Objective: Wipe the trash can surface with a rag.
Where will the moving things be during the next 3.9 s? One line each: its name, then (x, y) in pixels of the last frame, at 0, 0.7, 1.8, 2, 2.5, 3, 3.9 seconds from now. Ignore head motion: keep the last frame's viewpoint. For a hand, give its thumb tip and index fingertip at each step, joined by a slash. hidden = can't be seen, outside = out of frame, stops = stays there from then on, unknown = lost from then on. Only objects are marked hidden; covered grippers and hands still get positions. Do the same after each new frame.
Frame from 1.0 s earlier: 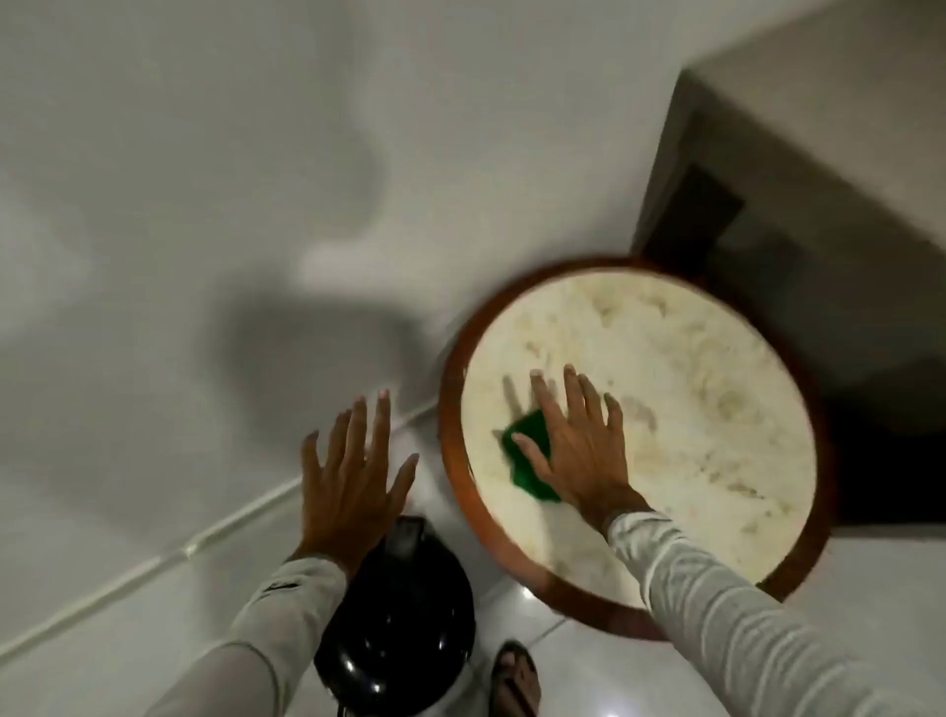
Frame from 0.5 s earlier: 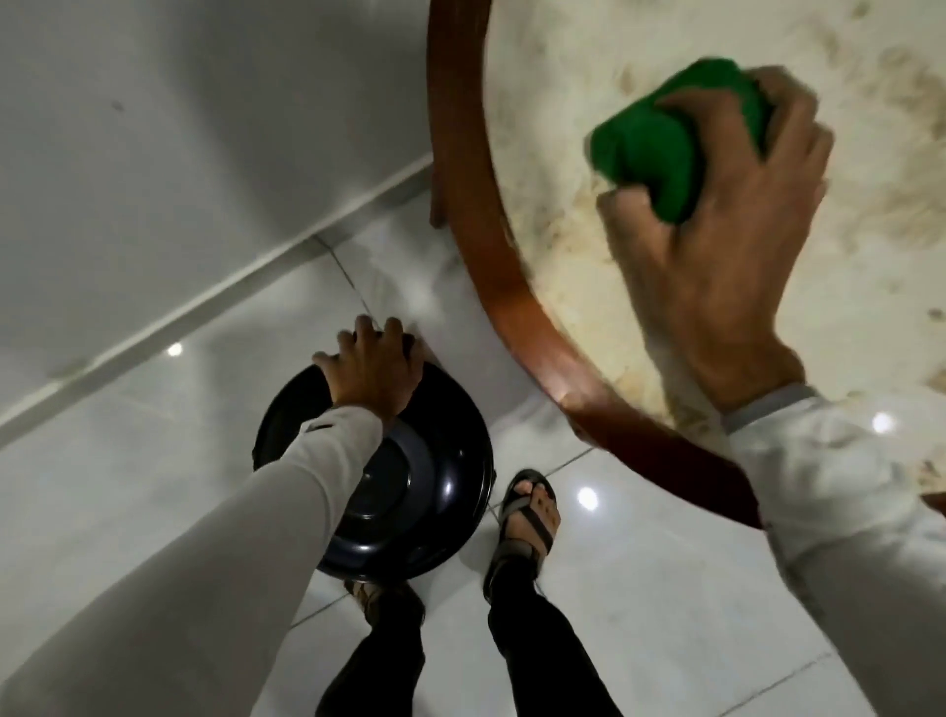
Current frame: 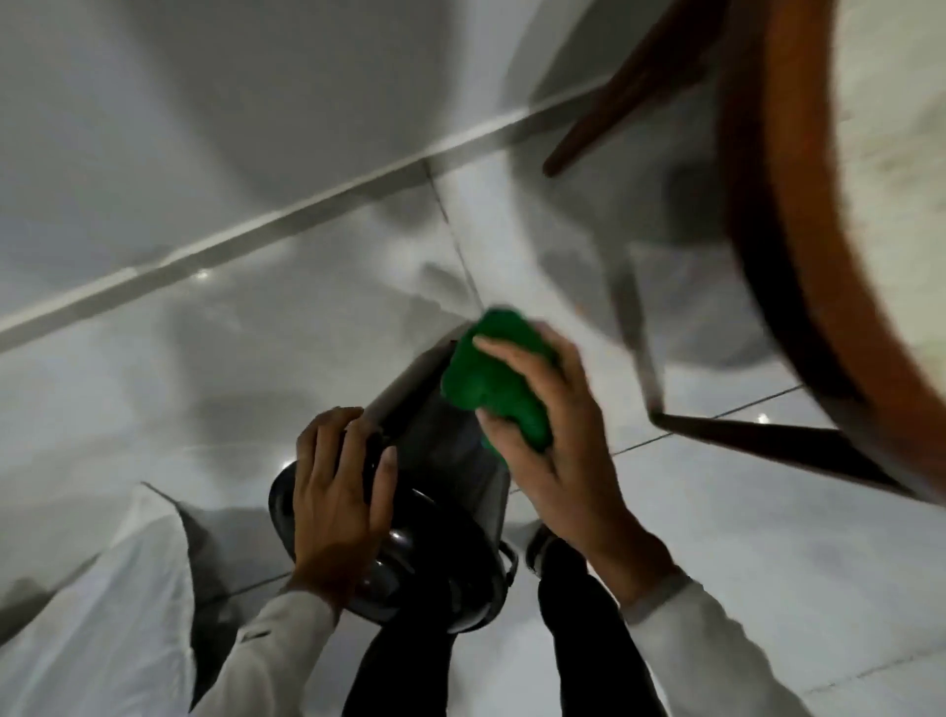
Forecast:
green rag: (500, 378) (379, 494) (465, 455) (483, 433) (485, 426) (433, 520) (495, 449)
black pedal trash can: (414, 495) (362, 516) (377, 503) (380, 488) (374, 531) (372, 557) (395, 581)
left hand: (380, 447)/(371, 435) (318, 511)/(299, 454) (270, 471)/(270, 432) (248, 469)/(257, 439) (372, 535)/(373, 481) (307, 517)/(272, 477) (343, 572)/(334, 521)
right hand: (481, 408)/(478, 341) (355, 516)/(345, 486) (461, 456)/(463, 428) (475, 423)/(485, 407) (479, 420)/(488, 413) (420, 529)/(415, 509) (485, 450)/(491, 434)

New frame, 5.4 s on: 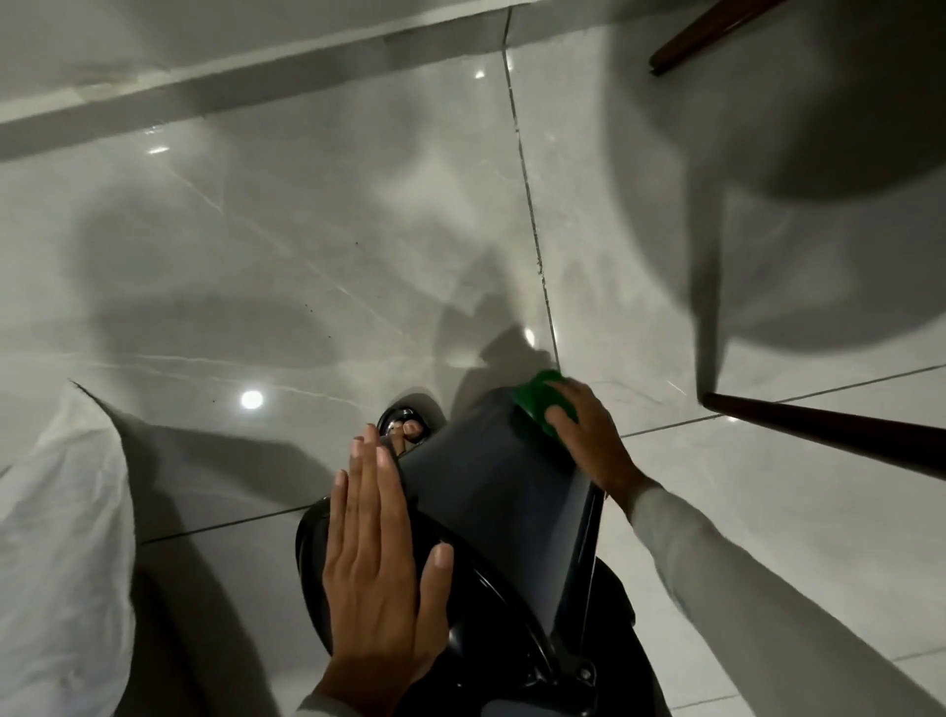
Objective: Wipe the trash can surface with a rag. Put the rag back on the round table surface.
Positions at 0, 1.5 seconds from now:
black pedal trash can: (473, 554) (493, 329)
left hand: (437, 534)/(382, 443) outside

